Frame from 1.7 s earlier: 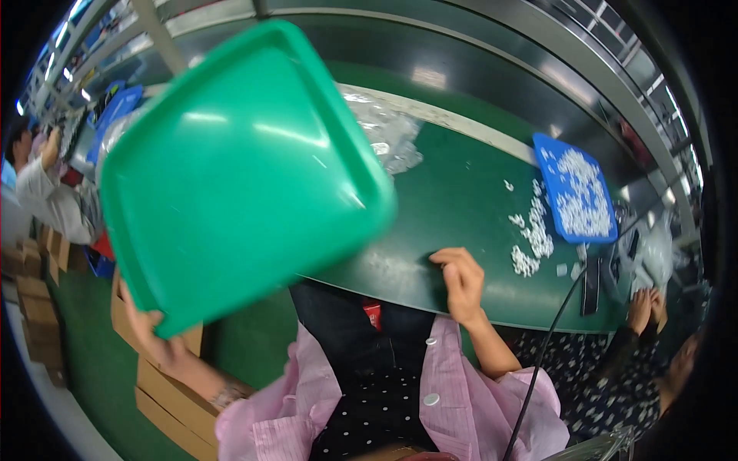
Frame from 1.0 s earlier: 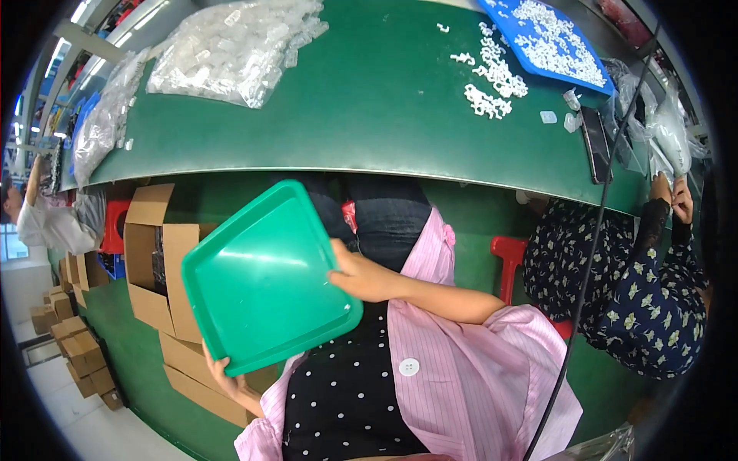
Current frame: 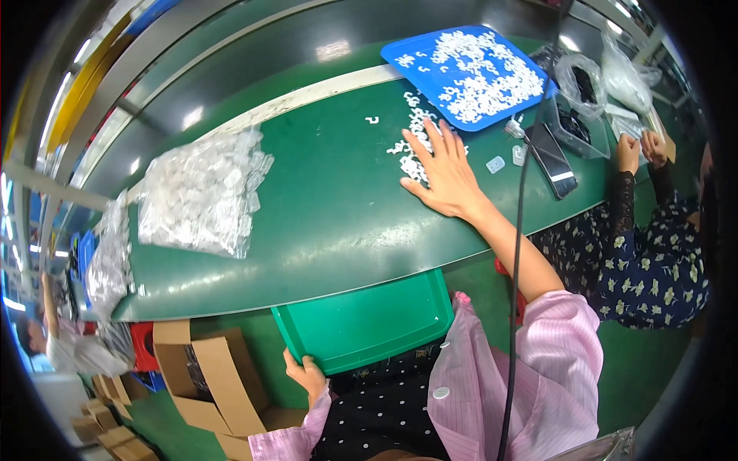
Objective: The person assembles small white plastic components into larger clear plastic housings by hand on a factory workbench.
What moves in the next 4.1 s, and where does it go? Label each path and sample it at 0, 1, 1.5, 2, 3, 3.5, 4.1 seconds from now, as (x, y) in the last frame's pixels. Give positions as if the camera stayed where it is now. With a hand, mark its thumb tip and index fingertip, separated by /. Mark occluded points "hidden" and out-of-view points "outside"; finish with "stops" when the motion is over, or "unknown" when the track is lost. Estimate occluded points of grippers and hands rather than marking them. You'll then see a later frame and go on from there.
green plastic tray: (364, 313) (351, 321) stops
left hand: (307, 358)/(297, 341) (137, 193)/(123, 197) (149, 194)/(152, 198) (166, 198)/(148, 190) (296, 274)/(282, 235) (298, 236)/(295, 208) (336, 228)/(336, 212)
right hand: (407, 179)/(408, 132) (231, 211)/(206, 198) (215, 213)/(207, 197) (213, 207)/(193, 187) (242, 186)/(232, 172) (309, 181)/(297, 151) (389, 120)/(384, 119)

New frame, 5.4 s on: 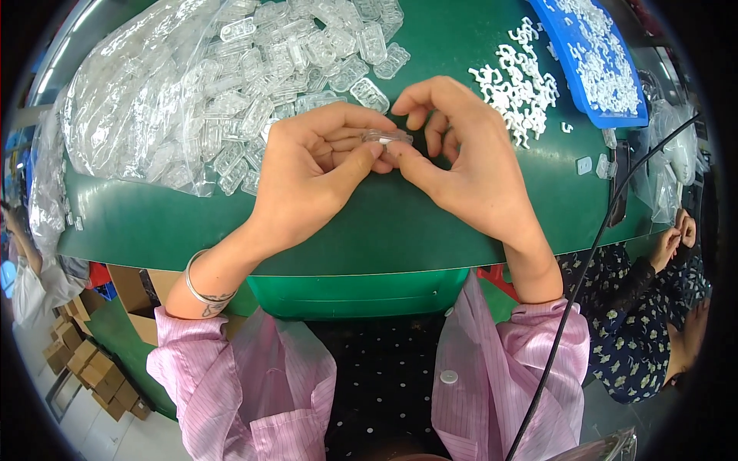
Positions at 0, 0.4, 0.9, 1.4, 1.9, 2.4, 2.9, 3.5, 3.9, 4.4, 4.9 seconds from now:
clear plastic housing: (386, 138) (386, 195) (403, 215) stops
clear plastic housing: hidden hidden hidden (427, 64) (403, 126) (398, 129) (367, 209) stops
clear plastic housing: hidden hidden hidden hidden hidden hidden (370, 105) (381, 111) (391, 114) (403, 131) (410, 132)
small white plastic hook: (386, 139) (385, 192) (403, 213) stops
small white plastic hook: hidden hidden (482, 66) (501, 60) (408, 126) (397, 131) (371, 207) stops
small white plastic hook: hidden hidden hidden hidden hidden hidden (464, 128) (453, 130) (444, 123) (405, 134) (405, 133)
left hand: (379, 143)/(390, 123) (365, 189)/(371, 184) (386, 62)/(397, 51) (419, 72)/(425, 70) (394, 135)/(407, 104) (399, 138)/(408, 116) (368, 152)/(376, 141) (377, 128)/(370, 99) (385, 117)/(385, 95) (393, 142)/(409, 112) (395, 145)/(410, 120)
right hand: (405, 140)/(409, 128) (406, 177)/(419, 170) (491, 74)/(487, 66) (505, 57)/(501, 50) (428, 122)/(427, 115) (416, 138)/(420, 128) (463, 134)/(463, 124) (470, 119)/(467, 100) (459, 130)/(459, 120) (431, 135)/(423, 129) (414, 139)/(427, 126)

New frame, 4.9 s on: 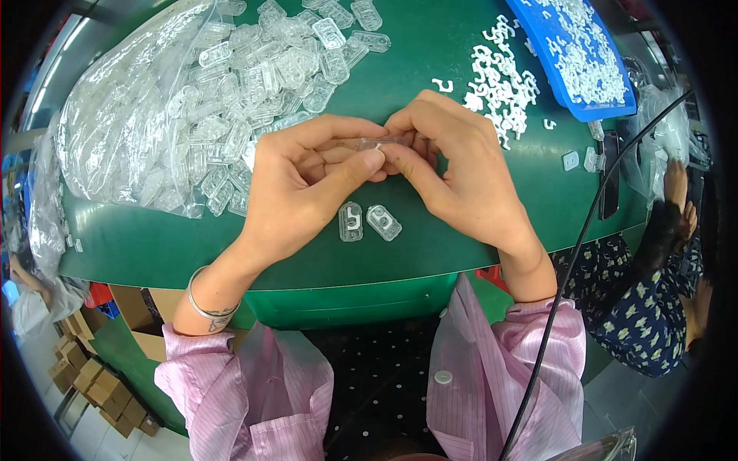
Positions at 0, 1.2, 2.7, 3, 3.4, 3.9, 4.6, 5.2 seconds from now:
clear plastic housing: (384, 144) (417, 241) stops
clear plastic housing: hidden hidden (368, 135) (370, 143) (363, 144) (395, 208) stops
small white plastic hook: (378, 146) (423, 240) stops
small white plastic hook: hidden (443, 67) (374, 142) (371, 142) (366, 142) (397, 207) stops
small white plastic hook: hidden hidden hidden hidden hidden (465, 95) (416, 121) (384, 139)
left hand: (371, 157)/(384, 132) (306, 141)/(305, 128) (356, 144)/(369, 115) (369, 150)/(381, 136) (373, 152)/(376, 142) (353, 149)/(353, 130) (301, 129)/(320, 94) (364, 142)/(375, 113)
right hand: (389, 150)/(402, 136) (461, 78)/(460, 77) (388, 145)/(387, 138) (386, 154)/(393, 143) (384, 148)/(396, 146) (474, 102)/(477, 91) (410, 131)/(411, 120) (402, 136)/(396, 124)

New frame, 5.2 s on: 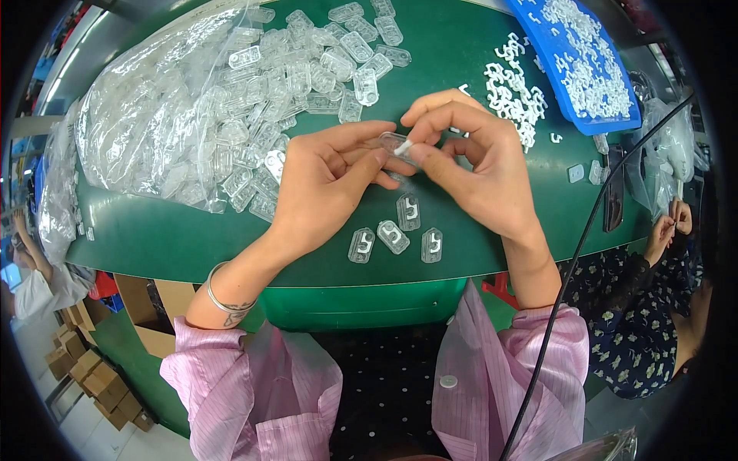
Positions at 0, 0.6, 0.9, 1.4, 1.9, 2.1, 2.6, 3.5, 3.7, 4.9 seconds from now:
clear plastic housing: (398, 148) (396, 149) (395, 158) (394, 154) (390, 192) (393, 209) (399, 206) stops
clear plastic housing: hidden hidden hidden hidden hidden hidden hidden (385, 150) (387, 155) (377, 211)
small white plastic hook: (402, 148) (396, 148) (392, 153) (398, 154) (388, 190) (392, 207) (400, 203) stops
small white plastic hook: hidden hidden hidden hidden hidden hidden (478, 83) (388, 153) (388, 155) (376, 208)
left hand: (383, 150)/(393, 124) (391, 157)/(396, 134) (384, 155)/(400, 144) (392, 156)/(401, 142) (384, 177)/(386, 177) (395, 189)/(391, 181) (353, 122)/(340, 117) (380, 163)/(396, 134) (386, 166)/(396, 139) (354, 131)/(371, 107)
right hand: (418, 146)/(413, 135) (408, 154)/(414, 153) (410, 158)/(414, 154) (409, 158)/(419, 153) (420, 161)/(425, 157) (484, 90)/(478, 78) (484, 75)/(479, 68) (408, 155)/(404, 145) (408, 153)/(405, 142) (462, 88)/(473, 85)

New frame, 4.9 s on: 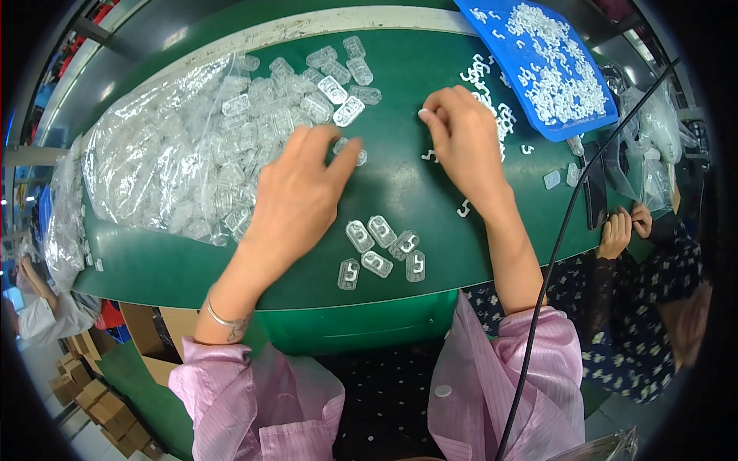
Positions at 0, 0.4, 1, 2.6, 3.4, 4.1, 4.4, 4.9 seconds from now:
clear plastic housing: (352, 151) (357, 162) (366, 179) (344, 256) stops
clear plastic housing: (348, 111) (348, 111) (348, 111) hidden (368, 183) (363, 205) (367, 219) (367, 219)
clear plastic housing: (366, 95) (366, 95) (366, 95) (366, 95) (366, 95) (366, 95) (366, 95) (366, 125)
small white plastic hook: (423, 112) (399, 136) (371, 182) (343, 254) stops
small white plastic hook: hidden hidden hidden (425, 156) (368, 187) (362, 206) (365, 218) (365, 218)
left hand: (334, 168)/(347, 145) (339, 166)/(357, 133) (362, 190)/(365, 164) (335, 123)/(338, 115) (361, 194)/(370, 170) (356, 206)/(354, 199) (354, 194)/(344, 190) (361, 97)/(365, 90)
right hand: (429, 116)/(438, 112) (402, 138)/(400, 132) (381, 184)/(383, 177) (440, 150)/(438, 143) (383, 188)/(382, 181) (380, 196)/(383, 195) (463, 127)/(468, 118) (474, 107)/(468, 101)

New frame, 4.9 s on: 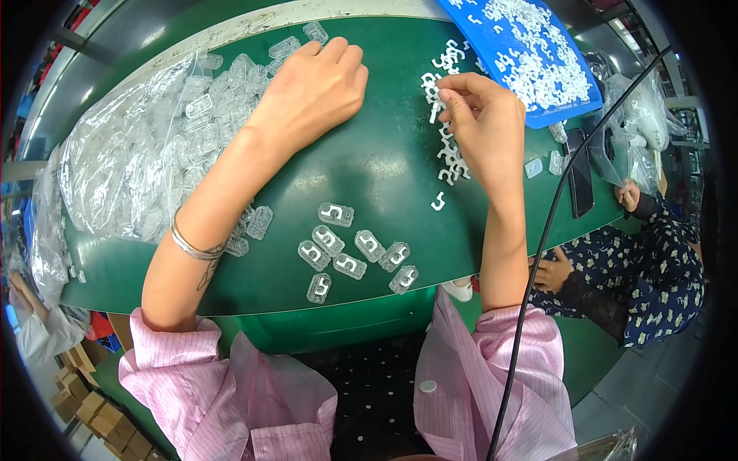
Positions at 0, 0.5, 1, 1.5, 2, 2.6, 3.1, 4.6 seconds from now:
clear plastic housing: (333, 116) (332, 155) (341, 160) (349, 160) (348, 175) (368, 213) stops
clear plastic housing: hidden hidden hidden hidden hidden hidden (299, 130) (329, 168)
small white plastic hook: hidden (426, 114) (373, 133) (345, 159) (345, 175) (370, 212) stops
small white plastic hook: hidden hidden hidden hidden (370, 117) (359, 108) (351, 101) (329, 164)
left hand: (329, 88)/(333, 81) (321, 134)/(348, 132) (339, 164)/(343, 142) (343, 168)/(353, 152) (336, 174)/(340, 167) (281, 99)/(294, 75) (295, 118)/(297, 116) (313, 170)/(330, 149)
right hand: (449, 95)/(443, 88) (448, 118)/(435, 99) (378, 140)/(375, 129) (358, 160)/(367, 149) (366, 171)/(367, 164) (384, 126)/(382, 116) (366, 105)/(355, 101) (349, 156)/(349, 151)

